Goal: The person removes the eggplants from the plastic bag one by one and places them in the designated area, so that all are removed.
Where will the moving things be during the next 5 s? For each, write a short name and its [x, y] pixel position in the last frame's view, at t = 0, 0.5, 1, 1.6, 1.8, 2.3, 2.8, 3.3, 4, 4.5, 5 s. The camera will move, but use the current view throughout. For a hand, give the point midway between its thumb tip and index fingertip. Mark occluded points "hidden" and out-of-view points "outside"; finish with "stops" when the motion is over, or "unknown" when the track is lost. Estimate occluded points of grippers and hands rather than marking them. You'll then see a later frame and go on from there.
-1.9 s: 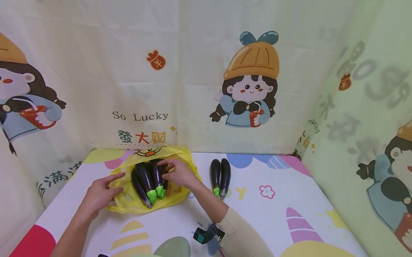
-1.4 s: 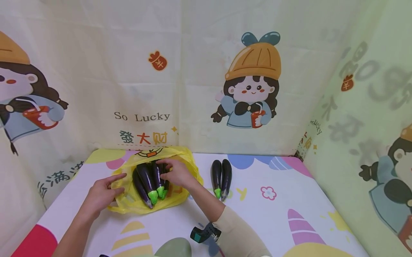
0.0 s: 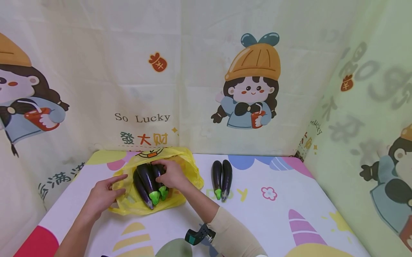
dark purple eggplant with green stem: [159, 180] [161, 180] [161, 180] [164, 180] [166, 181] [172, 181] [183, 177] [199, 174] [218, 172] [228, 172] [235, 171]
right hand: [151, 174] [153, 175] [154, 176] [157, 178] [159, 180] [166, 181] [179, 177] [196, 171] [216, 167] [226, 167] [234, 167]

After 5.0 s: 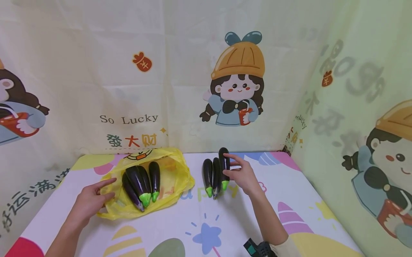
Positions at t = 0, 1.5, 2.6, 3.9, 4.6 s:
dark purple eggplant with green stem: [225, 168] [228, 175] stops
right hand: [224, 164] [229, 171] [226, 174] stops

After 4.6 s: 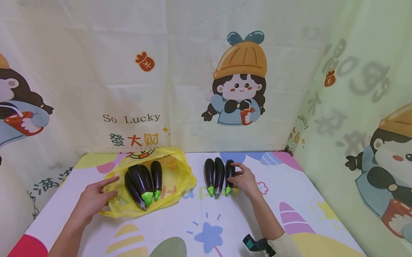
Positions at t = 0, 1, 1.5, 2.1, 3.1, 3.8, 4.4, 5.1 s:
right hand: [230, 174] [228, 172] [230, 171] [231, 167] [195, 176] [174, 181] [166, 178] [158, 175]

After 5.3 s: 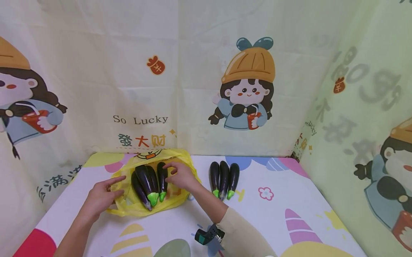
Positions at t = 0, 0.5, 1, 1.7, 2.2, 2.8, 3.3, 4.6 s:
slender dark purple eggplant with green stem: [162, 181] [162, 180] [162, 181] [162, 181] [163, 180] [165, 180] [167, 182] [184, 185]
right hand: [162, 176] [158, 177] [156, 178] [156, 178] [158, 177] [159, 178] [160, 178] [179, 181]

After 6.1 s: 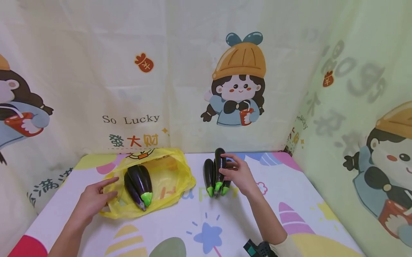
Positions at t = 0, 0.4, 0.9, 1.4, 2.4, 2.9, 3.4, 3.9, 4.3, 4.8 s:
slender dark purple eggplant with green stem: [220, 168] [231, 169] [238, 171] [239, 174] [237, 177] stops
right hand: [220, 164] [231, 164] [238, 166] [239, 170] [237, 173] [236, 175] [236, 175] [237, 174] [239, 170] [230, 169]

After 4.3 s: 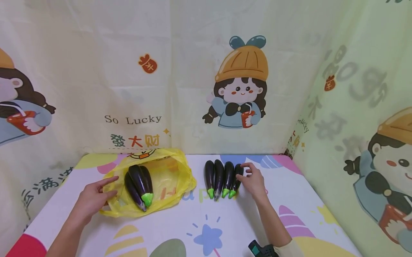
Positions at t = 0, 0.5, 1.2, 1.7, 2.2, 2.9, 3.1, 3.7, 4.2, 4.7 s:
right hand: [240, 172] [231, 171] [206, 172] [191, 174] [173, 180] [151, 183] [145, 184] [133, 185] stops

